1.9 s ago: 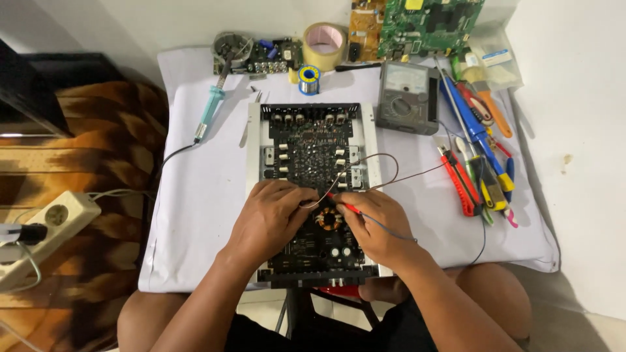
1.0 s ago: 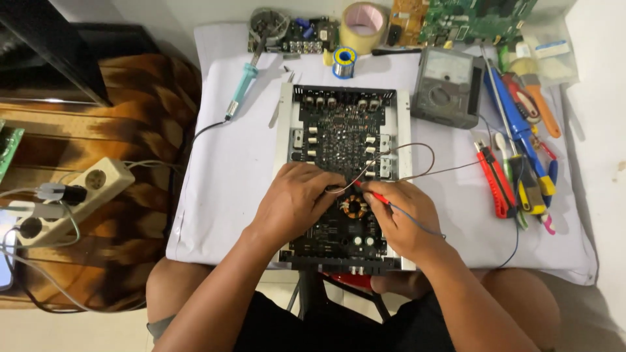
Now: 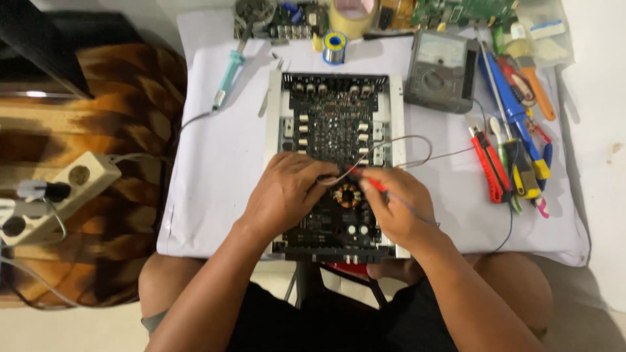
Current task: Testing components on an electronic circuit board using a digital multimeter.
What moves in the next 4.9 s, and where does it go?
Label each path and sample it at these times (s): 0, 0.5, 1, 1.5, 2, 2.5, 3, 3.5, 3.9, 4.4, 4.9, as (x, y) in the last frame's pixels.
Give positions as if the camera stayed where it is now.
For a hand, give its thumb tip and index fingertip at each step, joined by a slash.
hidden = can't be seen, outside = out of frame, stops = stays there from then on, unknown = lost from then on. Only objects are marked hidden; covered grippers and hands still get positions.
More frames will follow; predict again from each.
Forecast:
red multimeter probe: (370, 181) (392, 183) (387, 184) (384, 183) (384, 183) (382, 182) (381, 183) stops
black multimeter probe: (326, 178) (330, 181) (334, 183) (334, 183) (335, 182) (333, 182) (331, 182) (332, 183) (317, 164) (293, 154) (296, 162)
left hand: (336, 182)/(337, 169) (339, 185)/(340, 174) (339, 189)/(341, 176) (339, 188)/(338, 179) (335, 186)/(339, 176) (332, 187)/(339, 176) (331, 186)/(339, 175) (332, 186)/(341, 174) (330, 169)/(331, 158) (308, 155)/(299, 150) (312, 166)/(308, 158)
right hand: (362, 182)/(361, 175) (388, 181)/(383, 180) (383, 180)/(378, 183) (381, 179)/(376, 181) stops

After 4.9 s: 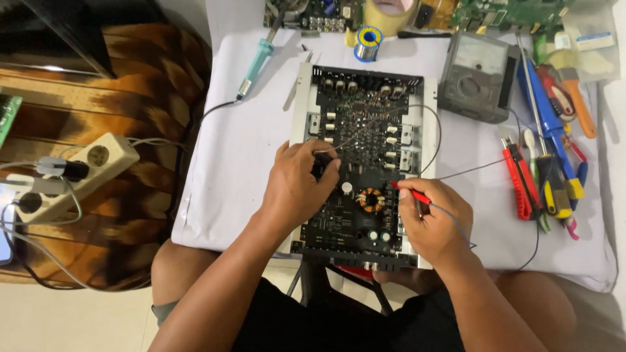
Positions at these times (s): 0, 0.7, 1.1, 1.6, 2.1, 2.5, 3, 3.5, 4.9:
left hand: (337, 165)/(333, 157) (341, 163)/(338, 158) (330, 157)/(326, 150) (327, 158)/(324, 152) (327, 159)/(324, 153) (326, 160)/(325, 153) (328, 159)/(326, 153) (328, 157)/(325, 156) (326, 155)/(325, 154)

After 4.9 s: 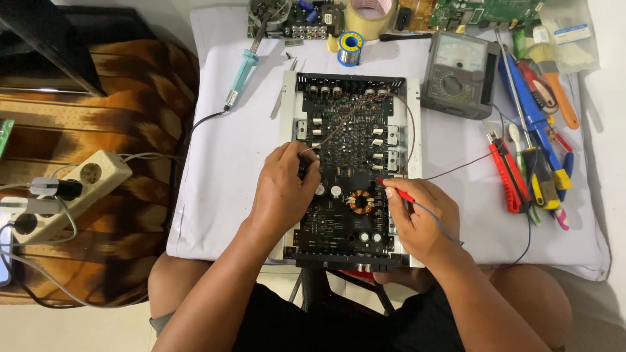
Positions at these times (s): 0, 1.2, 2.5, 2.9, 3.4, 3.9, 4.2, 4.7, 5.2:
red multimeter probe: (397, 191) (397, 190) (395, 190) (394, 189) (393, 189) (383, 191) stops
right hand: (391, 187)/(385, 185) (391, 186)/(386, 183) (389, 186)/(384, 183) (388, 186)/(383, 181) (387, 187)/(381, 181) (380, 193)/(372, 184) (376, 190)/(372, 179) (377, 195)/(372, 186) (374, 196)/(369, 186)

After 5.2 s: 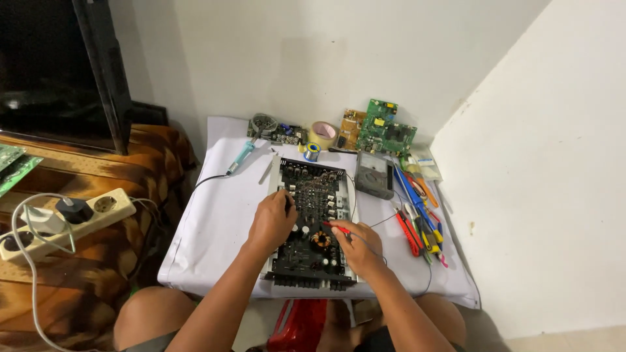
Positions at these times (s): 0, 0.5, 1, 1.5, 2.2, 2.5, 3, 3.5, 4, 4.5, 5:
red multimeter probe: (338, 227) (338, 227) (336, 228) (346, 209) (340, 220) (342, 220) (345, 224) (341, 237) (327, 246) stops
black multimeter probe: (290, 200) (289, 201) (286, 198) (273, 192) (279, 192) (281, 197) (279, 196) (289, 208) (293, 216) (288, 211) (277, 216)
left hand: (292, 208)/(290, 208) (291, 207)/(289, 207) (291, 205)/(289, 204) (284, 193)/(282, 194) (293, 191)/(291, 190) (293, 197)/(290, 196) (289, 199)/(287, 196) (298, 215)/(295, 212) (304, 220)/(301, 216) (298, 215)/(297, 212) (287, 224)/(284, 218)
right hand: (334, 229)/(330, 224) (337, 229)/(333, 225) (332, 231)/(331, 226) (341, 210)/(338, 205) (337, 220)/(335, 218) (337, 219)/(336, 217) (338, 223)/(338, 220) (335, 236)/(333, 235) (323, 247)/(319, 244) stops

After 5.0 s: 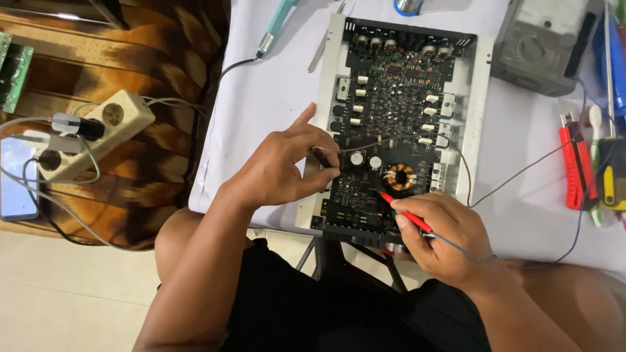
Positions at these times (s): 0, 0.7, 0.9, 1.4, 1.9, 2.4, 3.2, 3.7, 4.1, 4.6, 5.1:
red multimeter probe: (406, 211) (408, 212) (407, 211) (413, 215) (407, 225) (439, 217) (402, 223) (397, 223) stops
black multimeter probe: (322, 158) (322, 158) (322, 157) (324, 145) (320, 143) (347, 158) (349, 178) stops
left hand: (338, 173)/(332, 164) (336, 168)/(337, 161) (336, 166)/(337, 160) (341, 156)/(338, 147) (345, 146)/(341, 142) (365, 169)/(359, 159) (357, 191)/(355, 184) stops
right hand: (401, 217)/(397, 204) (403, 213)/(396, 206) (404, 213)/(395, 205) (407, 217)/(399, 209) (401, 232)/(396, 216) (425, 215)/(425, 211) (394, 221)/(388, 217) (390, 221)/(384, 219) stops

